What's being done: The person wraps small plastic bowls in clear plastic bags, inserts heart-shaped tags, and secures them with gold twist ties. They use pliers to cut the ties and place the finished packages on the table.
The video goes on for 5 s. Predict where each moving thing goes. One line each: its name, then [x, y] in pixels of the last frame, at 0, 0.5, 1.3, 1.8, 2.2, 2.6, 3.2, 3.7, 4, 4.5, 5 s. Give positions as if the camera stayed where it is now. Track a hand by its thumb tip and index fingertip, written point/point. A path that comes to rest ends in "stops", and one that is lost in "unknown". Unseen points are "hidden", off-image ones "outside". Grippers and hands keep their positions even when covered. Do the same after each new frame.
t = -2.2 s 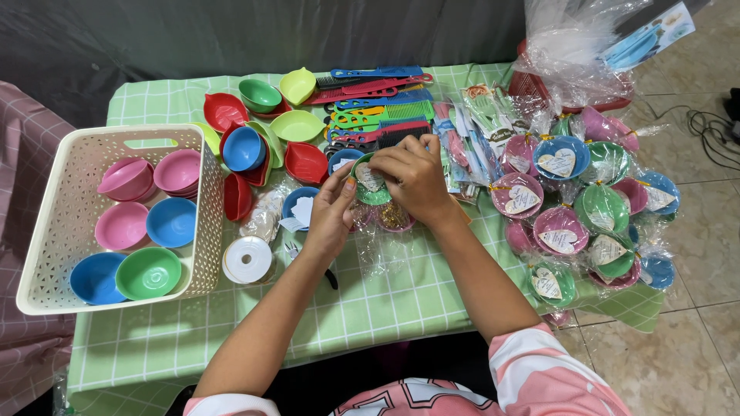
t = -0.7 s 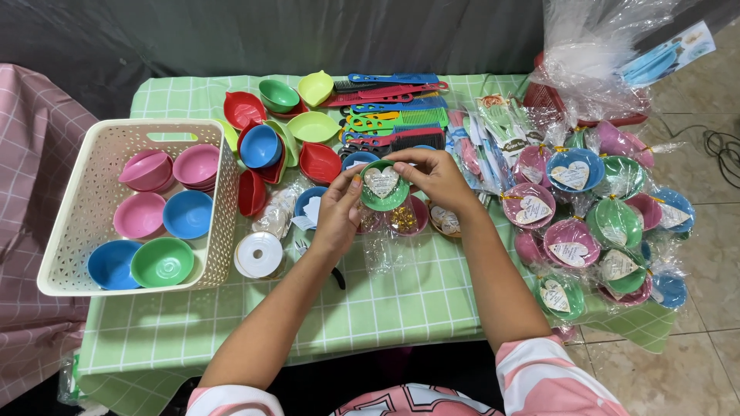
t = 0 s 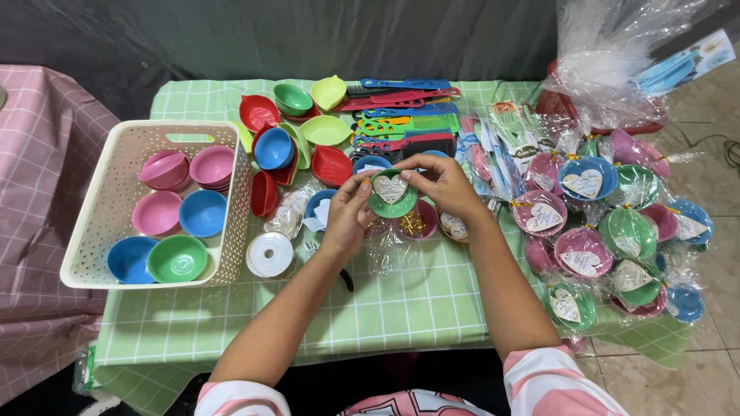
green bowl with heart tag: [392, 194] [387, 196] [383, 193] [386, 198] [388, 203] [383, 219] [376, 228] [381, 223] [398, 194] [404, 190] [386, 192]
clear plastic bag: [394, 235] [390, 237] [388, 233] [391, 234] [394, 232] [387, 231] [376, 231] [380, 223] [401, 189] [409, 185] [393, 181]
left hand: [368, 179]/[376, 170] [364, 178]/[368, 175] [357, 175]/[358, 176] [361, 175]/[361, 176] [361, 178]/[364, 179] [357, 176]/[360, 178] [353, 175]/[357, 176] [359, 175]/[358, 164] [413, 214]/[375, 165] [423, 229]/[383, 172] [396, 211]/[370, 166]
right hand: [402, 171]/[393, 163] [393, 175]/[387, 165] [400, 171]/[392, 166] [399, 170]/[399, 175] [399, 166]/[397, 175] [391, 170]/[387, 177] [382, 189]/[384, 192] [381, 191]/[388, 186] [414, 155]/[418, 159] [434, 151]/[438, 160] [393, 177]/[404, 166]

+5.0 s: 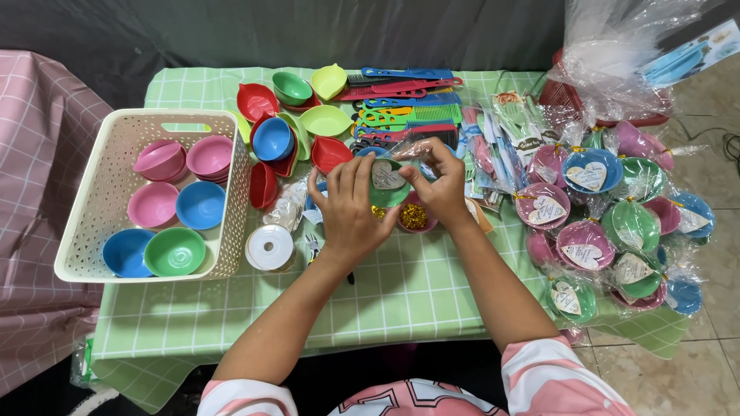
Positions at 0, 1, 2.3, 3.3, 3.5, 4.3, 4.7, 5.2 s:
left hand: [397, 203]/[372, 157] [402, 199]/[372, 151] [411, 204]/[377, 158] [416, 209]/[382, 159] [416, 208]/[378, 155] [412, 207]/[385, 157] [406, 198]/[368, 151] [412, 203]/[377, 150]
right hand: [395, 168]/[407, 157] [418, 155]/[390, 128] [395, 151]/[390, 146] [400, 153]/[388, 155] [407, 150]/[393, 148] [399, 157]/[402, 143] [410, 146]/[392, 134] [401, 155]/[398, 151]

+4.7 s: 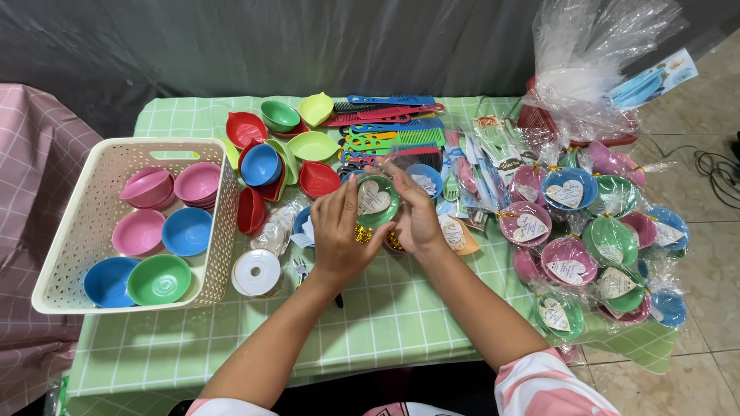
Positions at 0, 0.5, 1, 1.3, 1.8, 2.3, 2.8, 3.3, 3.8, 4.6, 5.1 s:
green bowl with heart tag: [375, 200] [377, 207] [376, 208] [375, 208] [385, 214] [374, 205] [378, 228] [372, 245] [375, 222] [367, 215] [371, 224]
clear plastic bag: [383, 190] [382, 195] [380, 196] [383, 193] [389, 201] [378, 191] [376, 213] [370, 230] [373, 211] [366, 206] [370, 213]
left hand: [393, 221]/[354, 177] [399, 226]/[363, 175] [396, 225]/[361, 178] [396, 225]/[362, 176] [404, 233]/[385, 185] [396, 225]/[358, 177] [367, 209]/[336, 165] [376, 199]/[357, 208] [371, 172]/[333, 137] [367, 197]/[365, 185] [366, 201]/[366, 195]
right hand: [395, 171]/[379, 159] [388, 179]/[385, 176] [394, 171]/[382, 165] [434, 155]/[425, 135] [417, 164]/[402, 173] [405, 177]/[401, 145] [385, 209]/[372, 171] [367, 233]/[351, 207] [378, 204]/[367, 192] [386, 191]/[366, 180] [382, 195]/[365, 188]

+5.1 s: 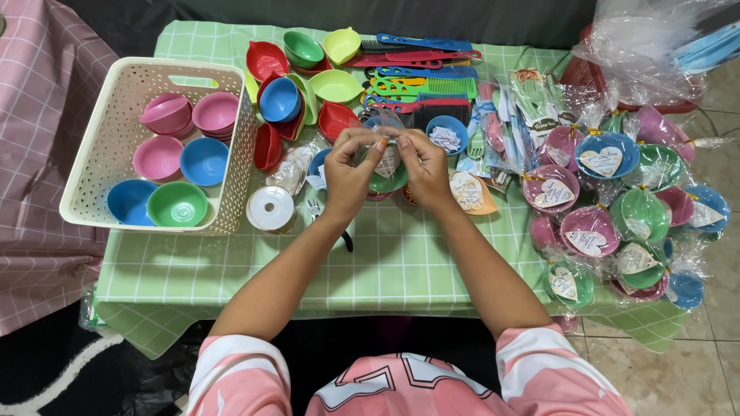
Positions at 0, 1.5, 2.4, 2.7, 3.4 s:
green bowl with heart tag: [386, 168] [479, 249] stops
clear plastic bag: [386, 156] [477, 244] stops
white ribbon spool: [269, 208] [269, 208] [270, 221] [279, 229] [273, 221]
black-handled pliers: [326, 224] [326, 224] [341, 230] [349, 231] [353, 226]
left hand: [384, 142]/[384, 136] [260, 240]/[270, 228] [287, 236]/[272, 219] [299, 255]/[285, 227] [293, 238]/[296, 217]
right hand: [402, 137]/[384, 129] [492, 238]/[490, 224] [336, 268]/[348, 265] [320, 258]/[317, 230] [310, 241]/[308, 239]

